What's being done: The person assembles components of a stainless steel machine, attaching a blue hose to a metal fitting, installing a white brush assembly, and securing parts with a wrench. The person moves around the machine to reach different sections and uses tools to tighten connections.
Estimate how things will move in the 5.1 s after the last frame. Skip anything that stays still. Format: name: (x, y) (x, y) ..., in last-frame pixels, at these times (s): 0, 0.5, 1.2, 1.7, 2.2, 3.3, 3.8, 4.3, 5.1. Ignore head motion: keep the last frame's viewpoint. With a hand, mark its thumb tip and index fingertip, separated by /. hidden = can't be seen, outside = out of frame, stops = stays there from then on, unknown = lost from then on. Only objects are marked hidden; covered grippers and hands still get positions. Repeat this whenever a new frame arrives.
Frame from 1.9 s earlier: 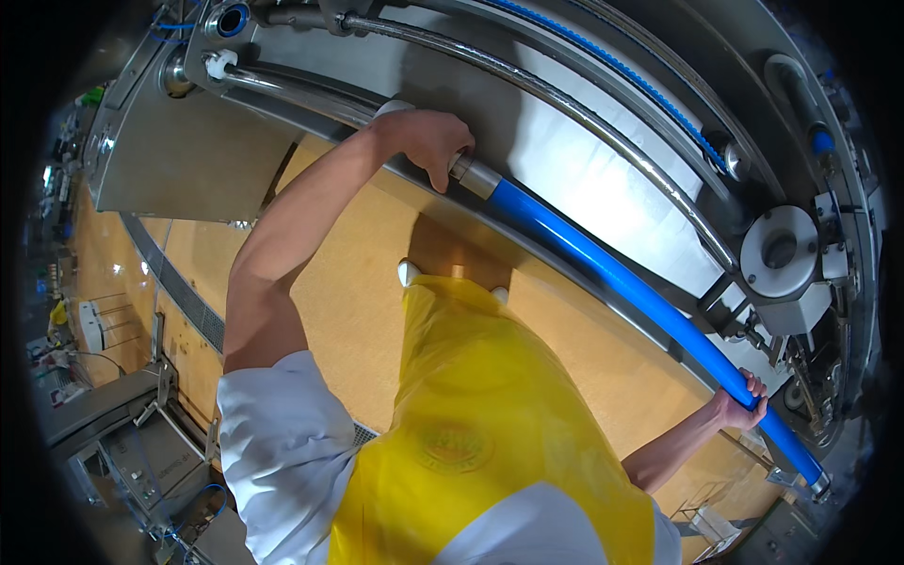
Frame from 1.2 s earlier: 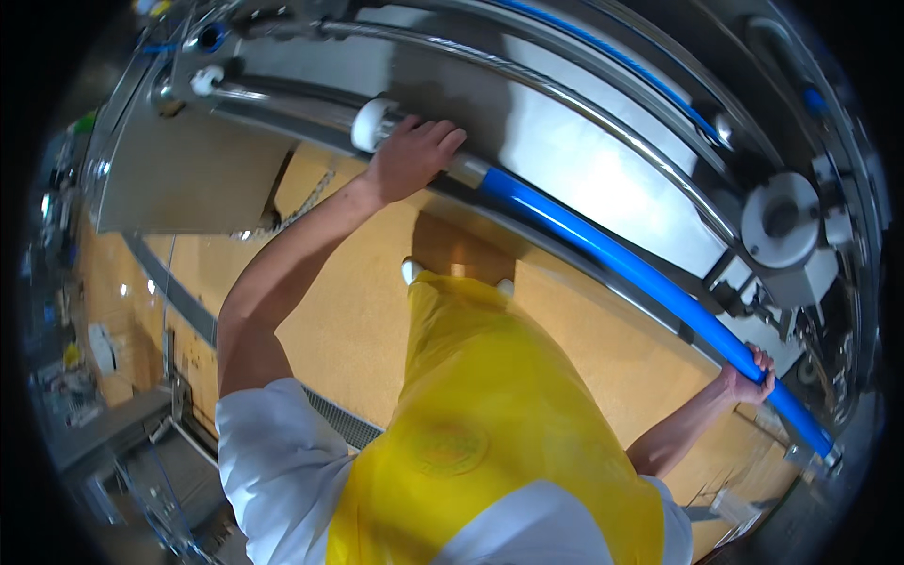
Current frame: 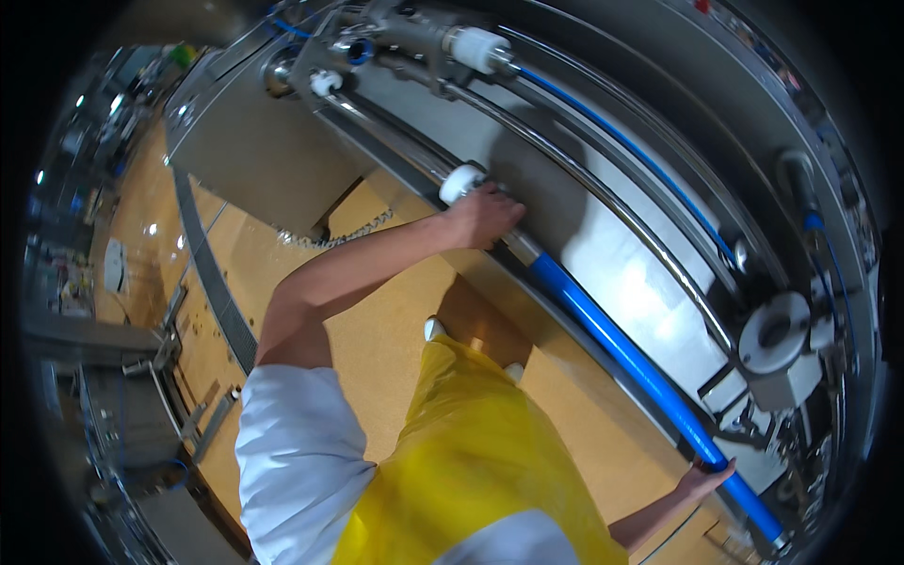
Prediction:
blue hose with metal end fittings: (643, 370) (627, 352) hidden hidden hidden (656, 389) stops
flat multi-jaw steel wrench: hidden hidden (177, 115) (177, 115) (172, 133) (297, 213) (481, 255) (489, 239) (495, 246)
left hand: (488, 238)/(517, 215) (493, 241)/(512, 218) (211, 118)/(193, 123) (203, 121)/(189, 125) (194, 138)/(190, 132) (310, 194)/(342, 163) (422, 165)/(430, 143) stops
right hand: (735, 464)/(732, 453) (715, 443)/(702, 455) (434, 307)/(453, 309) (404, 283)/(425, 287) (364, 259)/(383, 259) (327, 243)/(332, 235) (509, 248)/(516, 247) (509, 225)/(512, 233) (523, 234)/(527, 233)

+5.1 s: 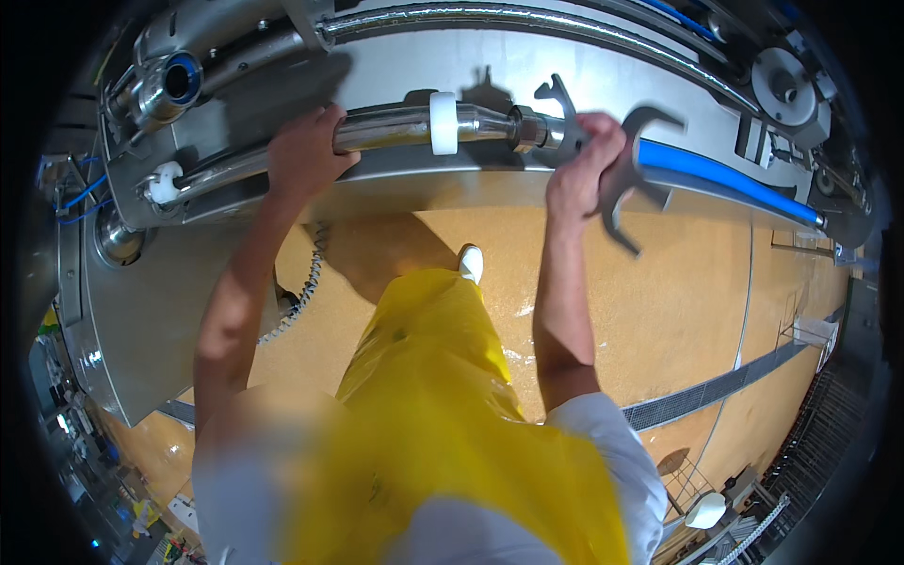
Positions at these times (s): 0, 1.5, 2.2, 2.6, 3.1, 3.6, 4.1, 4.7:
blue hose with metal end fittings: (713, 172) (713, 172) (713, 172) (713, 172) (669, 162) (726, 198) (843, 246) (697, 41)
flat multi-jaw steel wrench: (607, 158) (521, 170) (342, 98) (318, 118) stops
left hand: (348, 150)/(339, 117) (348, 160)/(342, 124) (347, 138)/(333, 109) (316, 213)/(314, 190) (499, 281)/(504, 288) (619, 231)/(624, 206) unknown
right hand: (609, 125)/(582, 120) (478, 156)/(506, 166) (368, 151)/(362, 86) (580, 163)/(624, 136) (783, 200)/(780, 216) (847, 295)/(849, 288) unknown

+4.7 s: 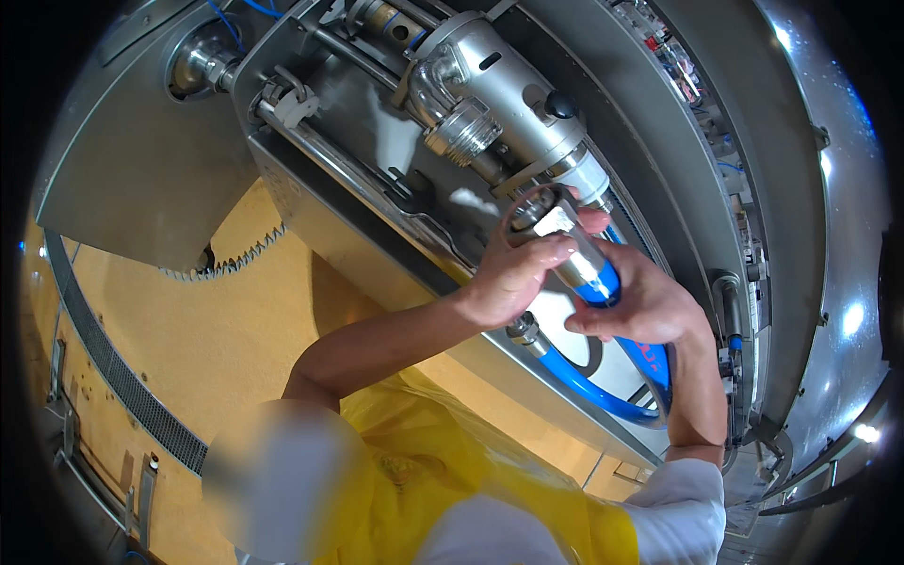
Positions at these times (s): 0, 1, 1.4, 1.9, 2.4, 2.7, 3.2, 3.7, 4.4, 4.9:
blue hose with metal end fittings: (660, 393) (628, 337) (632, 347) (630, 346) (632, 350) (632, 348) (632, 350) (629, 340) (635, 351) (635, 359)
left hand: (565, 238)/(578, 191) (508, 189)/(526, 151) (511, 167)/(534, 147) (499, 173)/(534, 139) (514, 163)/(534, 140) (496, 155)/(525, 133) (514, 183)/(517, 142) (501, 206)/(517, 149) (506, 163)/(526, 142) (489, 167)/(523, 135)
right hand: (571, 327)/(567, 267) (534, 281)/(527, 227) (541, 284)/(530, 233) (538, 283)/(525, 232) (543, 282)/(530, 227) (542, 283)/(529, 230) (546, 280)/(526, 228) (545, 283)/(526, 228) (544, 282)/(533, 236) (543, 288)/(534, 245)

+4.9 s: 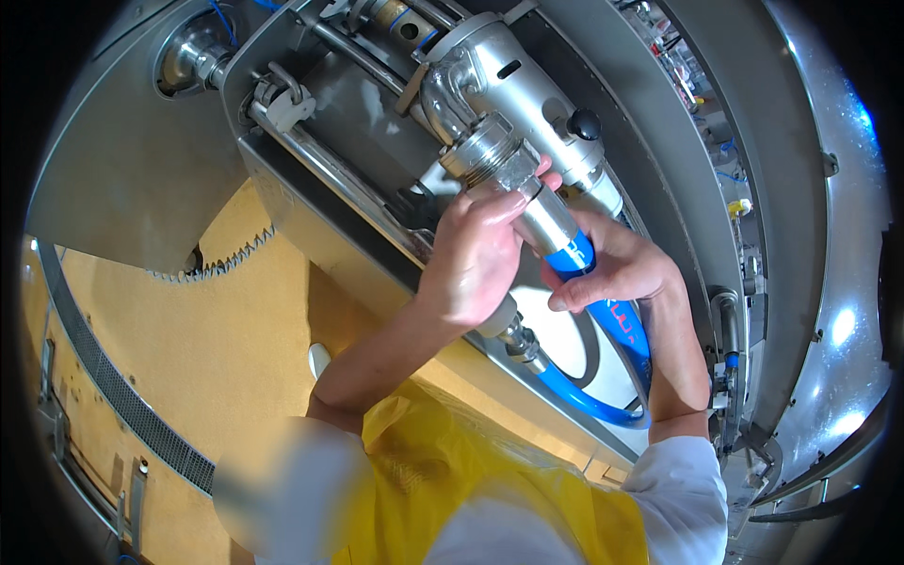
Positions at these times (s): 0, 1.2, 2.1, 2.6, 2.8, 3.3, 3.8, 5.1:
blue hose with metal end fittings: (644, 388) (643, 383) (645, 381) (645, 383) (645, 381) (645, 383) (642, 370) (664, 400)
flat multi-jaw steel wrench: (410, 212) (410, 212) (410, 212) (410, 212) (410, 212) (410, 212) hidden (446, 311)
left hand: (505, 190)/(537, 150) (496, 197)/(538, 134) (472, 215)/(539, 119) (489, 203)/(543, 116) (497, 200)/(532, 136) (462, 197)/(527, 127) (489, 159)/(522, 142) (524, 123)/(487, 133)
right hand: (553, 316)/(544, 269) (555, 311)/(545, 264) (558, 312)/(541, 260) (558, 312)/(542, 255) (561, 314)/(542, 259) (557, 315)/(542, 259) (554, 274)/(561, 201) (429, 393)/(491, 303)

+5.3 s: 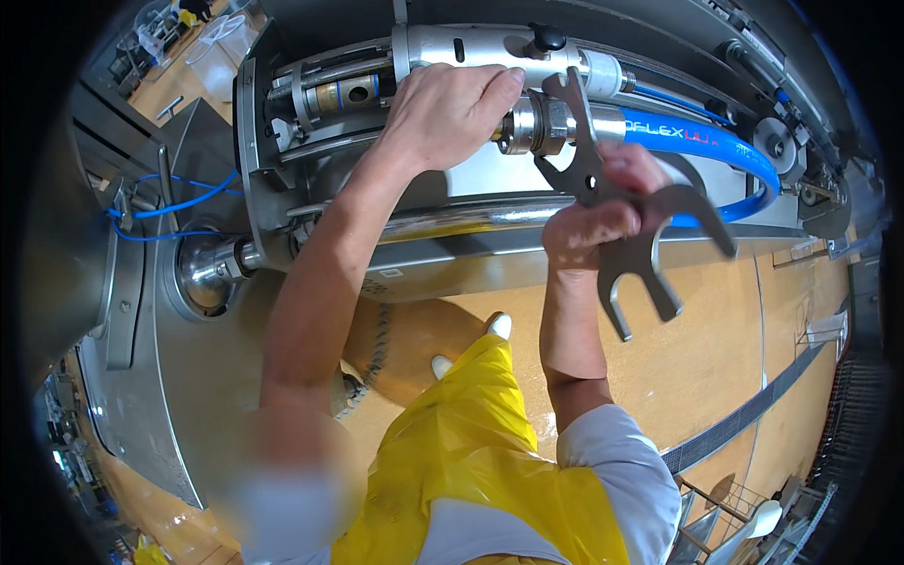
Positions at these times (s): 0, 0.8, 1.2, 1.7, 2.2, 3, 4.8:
flat multi-jaw steel wrench: (619, 201) (606, 121) (598, 103) (712, 264) (680, 249) (674, 236) (565, 345)
left hand: (515, 78)/(493, 103) (514, 86)/(498, 108) (514, 102)/(499, 116) (495, 78)/(496, 80) (436, 86)/(443, 64) (359, 78)/(375, 81) (491, 82)/(489, 71)
right hand: (634, 229)/(610, 162) (575, 68)/(576, 90) (578, 76)/(582, 100) (714, 245)/(698, 234) (679, 232)/(667, 227) (660, 221)/(656, 223) (568, 369)/(571, 355)

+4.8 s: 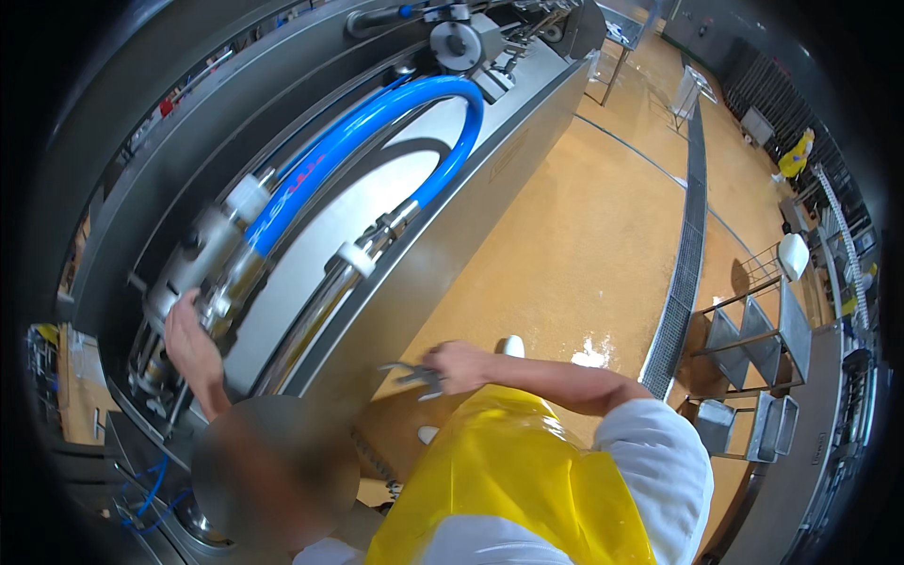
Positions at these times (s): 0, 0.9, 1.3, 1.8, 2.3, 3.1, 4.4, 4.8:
flat multi-jaw steel wrench: (421, 377) (447, 138) hidden hidden hidden hidden hidden hidden
left hand: (187, 308)/(188, 293) (475, 367)/(482, 368) (484, 260)/(489, 263) (541, 192)/(538, 197) (609, 62)/(605, 56) (590, 16)/(588, 23) stops
right hand: (442, 388)/(438, 375) (459, 148)/(451, 129) (523, 128)/(521, 120) (658, 168)/(664, 176) (628, 104)/(630, 110) (581, 16)/(573, 19) outside (524, 4)/(510, 7)

